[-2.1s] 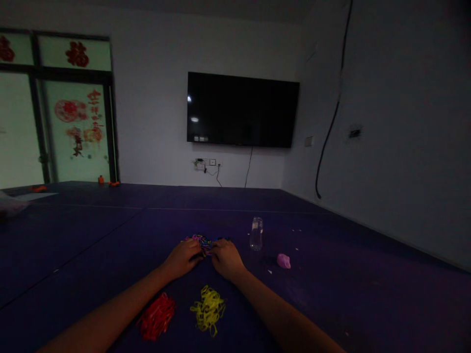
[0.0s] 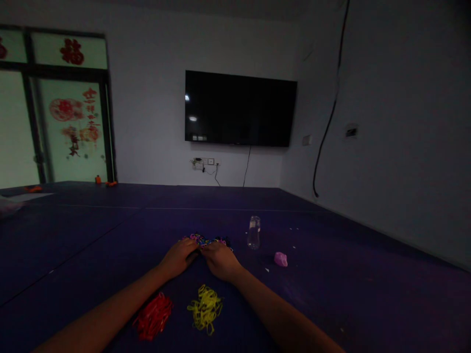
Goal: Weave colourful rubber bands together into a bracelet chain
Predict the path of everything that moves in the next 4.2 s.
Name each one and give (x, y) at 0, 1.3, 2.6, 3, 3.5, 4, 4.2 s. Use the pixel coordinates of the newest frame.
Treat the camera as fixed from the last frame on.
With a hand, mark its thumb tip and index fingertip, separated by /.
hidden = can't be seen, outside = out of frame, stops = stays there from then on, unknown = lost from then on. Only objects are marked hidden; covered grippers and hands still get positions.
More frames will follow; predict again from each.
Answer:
yellow rubber band: hidden hidden hidden hidden hidden (208, 264) (208, 284)
right hand: (208, 260)/(200, 258) (208, 260)/(200, 259) (208, 258)/(203, 259) (207, 260)/(203, 262) (206, 258)/(203, 261) (210, 254)/(207, 263) (207, 257)/(206, 268)

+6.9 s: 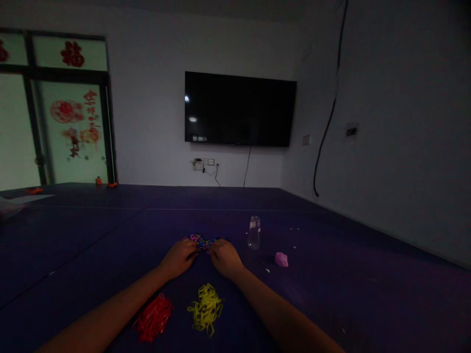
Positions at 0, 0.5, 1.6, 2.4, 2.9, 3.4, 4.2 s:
right hand: (212, 253)/(209, 255) (213, 254)/(210, 258) (206, 257)/(198, 255) stops

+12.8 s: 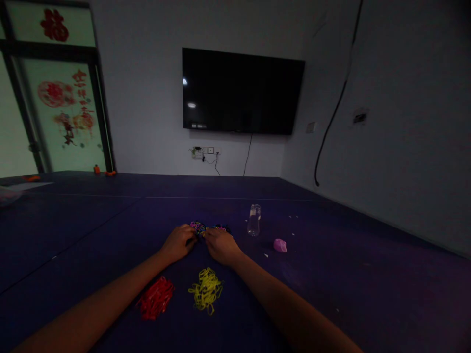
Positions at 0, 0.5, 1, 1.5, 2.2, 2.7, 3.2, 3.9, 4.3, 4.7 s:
left hand: (196, 241)/(196, 245) (196, 240)/(195, 245) (194, 240)/(201, 243) (194, 240)/(203, 240) (193, 240)/(203, 239) (193, 236)/(204, 229) stops

